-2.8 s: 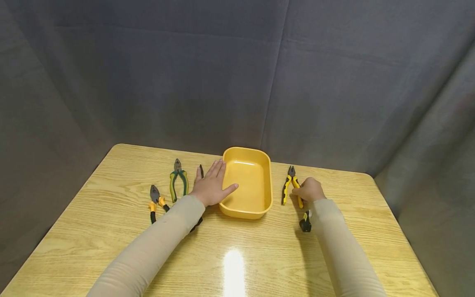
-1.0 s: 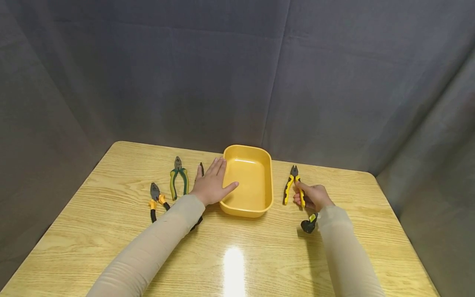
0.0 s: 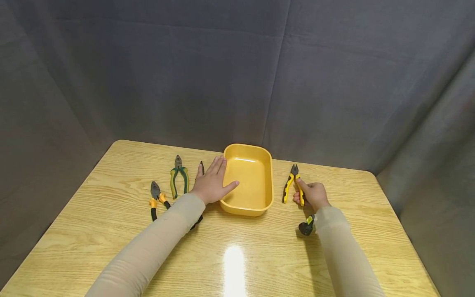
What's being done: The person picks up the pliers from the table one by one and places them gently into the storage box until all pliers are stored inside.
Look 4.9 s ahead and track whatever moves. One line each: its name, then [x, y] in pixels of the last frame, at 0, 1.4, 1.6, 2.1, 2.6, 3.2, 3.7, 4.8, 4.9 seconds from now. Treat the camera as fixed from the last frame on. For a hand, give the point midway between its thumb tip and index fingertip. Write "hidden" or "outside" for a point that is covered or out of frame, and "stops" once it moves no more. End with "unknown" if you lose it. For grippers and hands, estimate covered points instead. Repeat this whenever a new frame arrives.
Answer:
yellow and black pliers: [294, 178] [294, 178] [294, 178] [293, 178] [292, 175] [288, 173] [288, 170] [278, 165] [276, 164]
right hand: [295, 182] [295, 183] [295, 183] [294, 182] [293, 180] [290, 178] [291, 176] [281, 171] [280, 171]

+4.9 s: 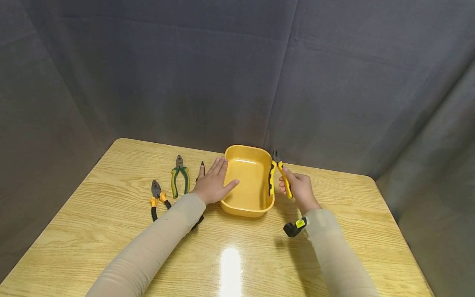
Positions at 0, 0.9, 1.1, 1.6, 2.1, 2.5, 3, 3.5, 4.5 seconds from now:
yellow and black pliers: [277, 166] [266, 162] [264, 162] [259, 162] [258, 161] [253, 162] [246, 162] [242, 164] [239, 170]
right hand: [280, 173] [270, 168] [268, 168] [264, 167] [262, 167] [258, 168] [251, 168] [248, 171] [244, 175]

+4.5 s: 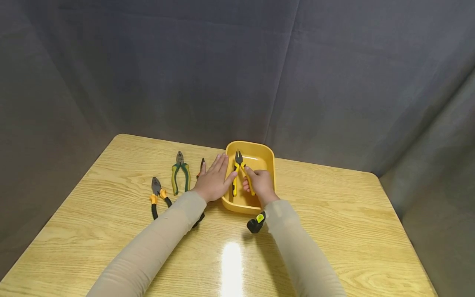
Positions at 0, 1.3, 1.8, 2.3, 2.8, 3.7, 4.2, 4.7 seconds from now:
yellow and black pliers: [240, 167] [237, 174] [235, 174] stops
right hand: [245, 172] [242, 177] [240, 179] [239, 180] stops

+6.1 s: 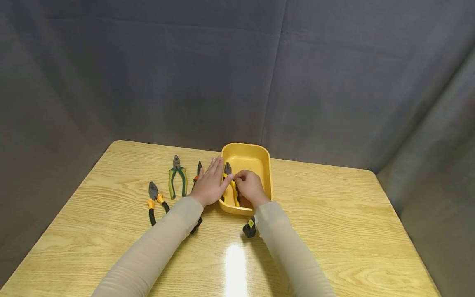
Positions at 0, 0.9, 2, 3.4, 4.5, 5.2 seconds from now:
right hand: [236, 176] [239, 170] [250, 163] [260, 170] unknown

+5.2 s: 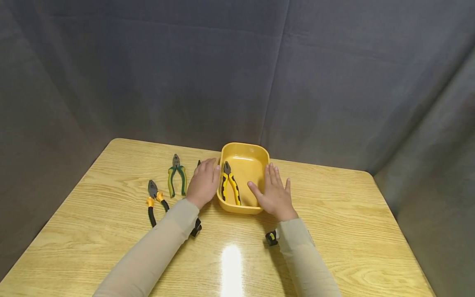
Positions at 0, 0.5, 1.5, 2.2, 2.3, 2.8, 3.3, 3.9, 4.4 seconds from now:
black and red needle-nose pliers: [199, 163] [199, 163] [199, 163] [199, 163] [199, 163] [208, 175] stops
left hand: [219, 161] [209, 169] [201, 180] [201, 180] [201, 180] [201, 178] [204, 180] stops

